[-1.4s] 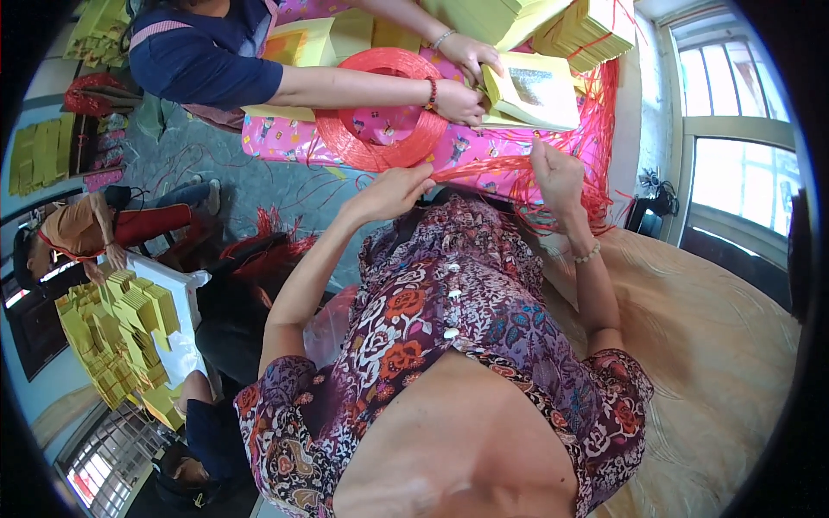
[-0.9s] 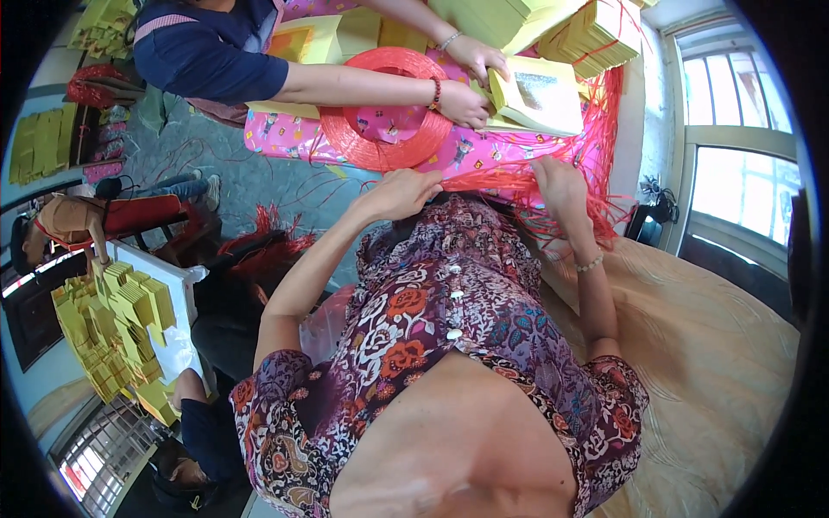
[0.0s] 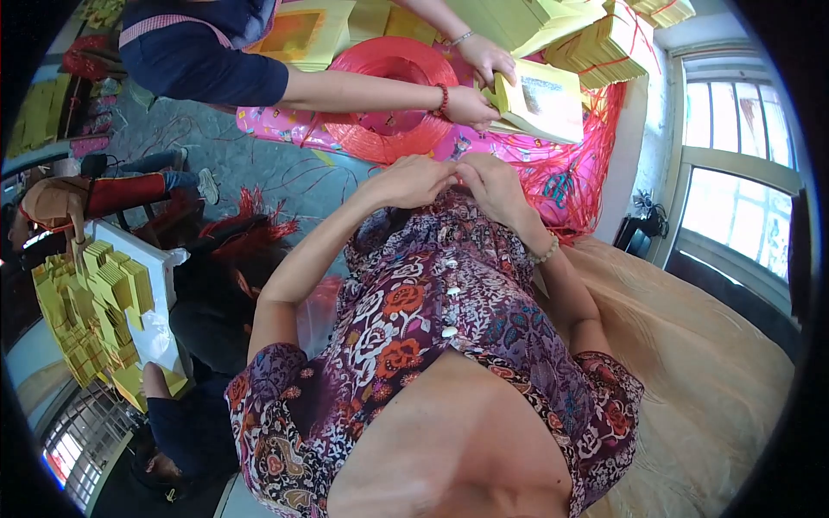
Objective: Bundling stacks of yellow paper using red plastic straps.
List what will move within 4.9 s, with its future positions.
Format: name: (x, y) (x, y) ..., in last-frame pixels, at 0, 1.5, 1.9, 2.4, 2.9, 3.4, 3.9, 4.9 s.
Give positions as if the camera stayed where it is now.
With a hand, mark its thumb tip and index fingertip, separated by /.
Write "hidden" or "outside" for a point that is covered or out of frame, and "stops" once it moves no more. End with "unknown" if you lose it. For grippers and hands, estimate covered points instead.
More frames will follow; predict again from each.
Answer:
bunch of red plastic straps: (518, 181) (504, 192) (503, 194) (503, 195) (504, 196) (506, 180) stops
left hand: (445, 181)/(444, 174) (452, 201)/(441, 197) (450, 203)/(440, 199) (448, 203)/(439, 200) (451, 204)/(442, 200) (472, 179)/(464, 174) (470, 189)/(462, 185) (468, 186)/(460, 182)
right hand: (459, 176)/(462, 172) (512, 120)/(517, 93) stops

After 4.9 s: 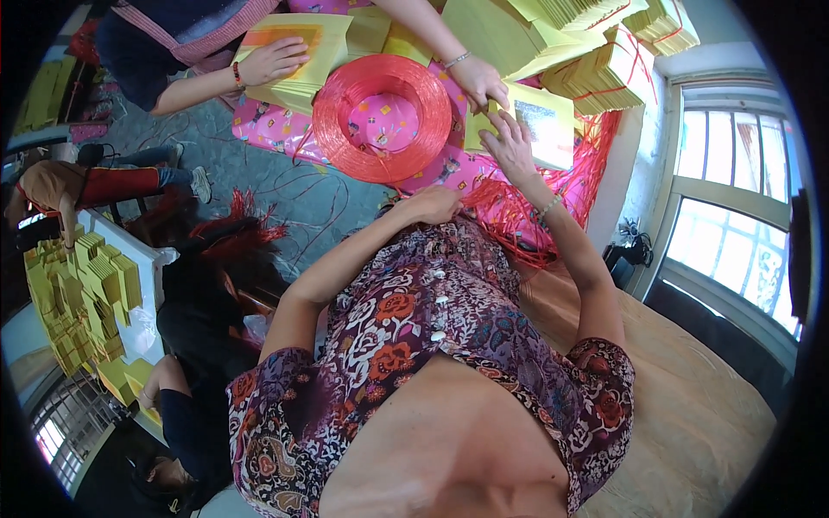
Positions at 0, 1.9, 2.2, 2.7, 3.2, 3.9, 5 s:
bunch of red plastic straps: (495, 202) (498, 201) (492, 208) (486, 207) (488, 206) (490, 209) (501, 222)
right hand: (484, 146)/(483, 132) (482, 150)/(487, 137) (471, 152)/(479, 141) (476, 143)/(500, 140) stops

